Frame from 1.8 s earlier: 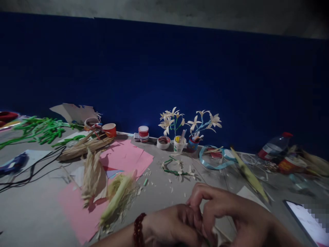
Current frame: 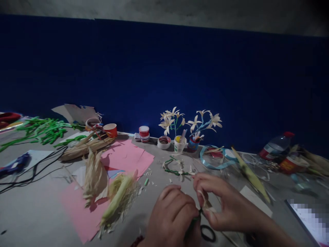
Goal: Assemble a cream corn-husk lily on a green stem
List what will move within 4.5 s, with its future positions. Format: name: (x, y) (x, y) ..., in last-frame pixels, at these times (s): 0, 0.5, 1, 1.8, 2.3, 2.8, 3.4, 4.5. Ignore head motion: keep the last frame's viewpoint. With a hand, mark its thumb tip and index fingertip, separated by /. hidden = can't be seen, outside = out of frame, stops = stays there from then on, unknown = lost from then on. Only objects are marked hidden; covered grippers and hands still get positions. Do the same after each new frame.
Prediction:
cream corn-husk lily on a stem: (206, 204) (204, 198) (206, 199) (204, 204) (201, 199) (189, 182) (190, 183) (182, 184)
green ribbon strip: (199, 213) (196, 205) (189, 224) (197, 217) (197, 214) (193, 207) (206, 204) (204, 205)
left hand: (191, 215)/(202, 220) (187, 206)/(199, 214) (192, 204)/(195, 205) (191, 200)/(199, 207) (189, 197)/(196, 203) (187, 188)/(186, 193) (191, 193)/(187, 194) (187, 192)/(184, 191)
right hand: (208, 212)/(208, 207) (205, 200)/(208, 201) (207, 204)/(209, 204) (202, 209)/(208, 207) (205, 204)/(200, 195) (195, 196)/(193, 192) (194, 197)/(195, 198) (190, 197)/(190, 203)

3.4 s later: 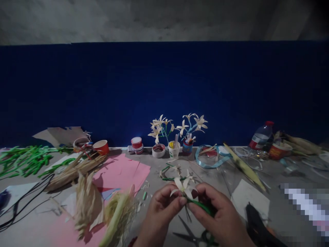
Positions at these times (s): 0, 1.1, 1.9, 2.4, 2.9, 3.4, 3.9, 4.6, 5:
cream corn-husk lily on a stem: (184, 189) (176, 191) (178, 195) (177, 197) (175, 196) (175, 200) (175, 199) (177, 202) (177, 198)
left hand: (186, 199)/(183, 201) (181, 200)/(179, 198) (182, 202)/(178, 203) (180, 205)/(181, 202) (180, 203)/(179, 200) (179, 207)/(182, 207) (181, 205)/(180, 197) (186, 210)/(183, 203) (181, 209)/(182, 198)
right hand: (190, 202)/(191, 204) (186, 203)/(187, 210) (183, 205)/(182, 205) (182, 209)/(187, 213) (187, 209)/(183, 209) (181, 210)/(188, 217) (181, 210)/(188, 215) (181, 220)/(184, 213) (183, 212)/(190, 217)

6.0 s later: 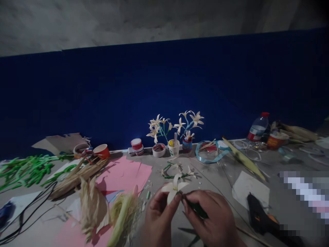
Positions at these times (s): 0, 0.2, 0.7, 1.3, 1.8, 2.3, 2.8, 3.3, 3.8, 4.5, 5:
green ribbon strip: (197, 208) (199, 205) (201, 204) (200, 205) (208, 227) (198, 203) (207, 229) (198, 203) (204, 218) (201, 205) (200, 204)
left hand: (178, 193)/(175, 188) (177, 193)/(175, 193) (182, 197)/(176, 196) (181, 195)/(176, 190) (180, 200)/(179, 186) (183, 195)/(179, 193) (180, 195)/(176, 193) (179, 197)/(176, 188) (181, 197)/(177, 186) (183, 197)/(179, 197) (184, 199)/(179, 201)
right hand: (187, 203)/(185, 206) (185, 200)/(185, 205) (181, 200)/(181, 203) (184, 200)/(182, 204) (183, 201)/(187, 207) (182, 203)/(187, 207) (181, 196)/(186, 204) (182, 198)/(187, 206) (184, 198)/(187, 205) (183, 205)/(189, 203) (187, 206)/(194, 207)

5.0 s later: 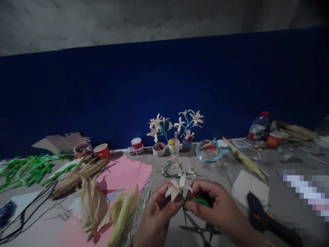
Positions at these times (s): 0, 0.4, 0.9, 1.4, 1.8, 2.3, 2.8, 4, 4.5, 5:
green ribbon strip: (200, 202) (204, 209) (207, 220) (202, 208) (200, 203) (199, 202) (200, 207) (198, 208) (198, 201) (207, 225)
left hand: (185, 197)/(179, 199) (183, 201)/(180, 197) (185, 198)/(184, 194) (184, 193)/(182, 192) (181, 195)/(176, 191) (181, 195)/(178, 193) (181, 197)/(179, 193) (183, 192)/(180, 192) (179, 193)/(176, 195) (179, 194)/(175, 200)
right hand: (187, 204)/(195, 205) (185, 206)/(190, 205) (186, 205)/(192, 212) (189, 200)/(191, 210) (185, 201)/(188, 206) (184, 202)/(189, 205) (185, 205)/(190, 204) (188, 199)/(188, 206) (184, 198)/(188, 203) (181, 202)/(184, 201)

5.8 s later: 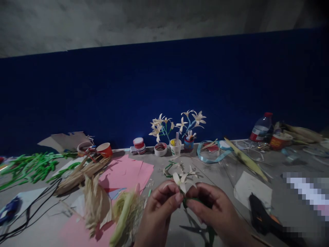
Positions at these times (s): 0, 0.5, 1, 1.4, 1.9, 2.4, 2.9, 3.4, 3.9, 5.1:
green ribbon strip: (207, 221) (210, 226) (211, 231) (202, 204) (210, 229) (205, 210) (202, 207) (212, 229) (204, 204) (203, 202)
left hand: (183, 194)/(180, 195) (186, 200)/(181, 200) (183, 201)/(181, 198) (184, 194)/(180, 194) (186, 198)/(185, 196) (187, 198)/(185, 196) (187, 199)/(186, 196) (186, 203)/(184, 199) (185, 190)/(184, 187) (186, 190)/(185, 193)
right hand: (185, 202)/(188, 203) (188, 209)/(194, 205) (184, 209)/(189, 209) (188, 197)/(188, 202) (188, 201)/(192, 201) (192, 200)/(198, 201) (189, 209)/(195, 203) (187, 211)/(190, 205) (189, 198)/(190, 206) (192, 197)/(190, 204)

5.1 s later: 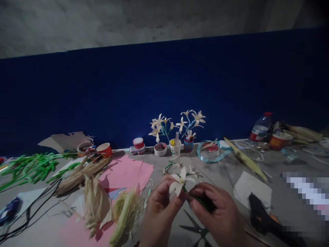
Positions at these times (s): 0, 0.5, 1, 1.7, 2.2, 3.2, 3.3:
green ribbon strip: (203, 202) (202, 203) (208, 220) (208, 209) (206, 203) (203, 227) (206, 226)
left hand: (186, 190)/(185, 193) (187, 197)/(184, 194) (188, 197)/(184, 188) (188, 193)/(183, 186) (189, 197)/(185, 197) (189, 196)/(188, 198) (188, 192)/(186, 189)
right hand: (192, 197)/(190, 204) (191, 201)/(198, 200) (190, 200)/(201, 202) (195, 200)/(199, 210) (192, 202)/(203, 201) (191, 205)/(202, 205) (188, 200)/(201, 203)

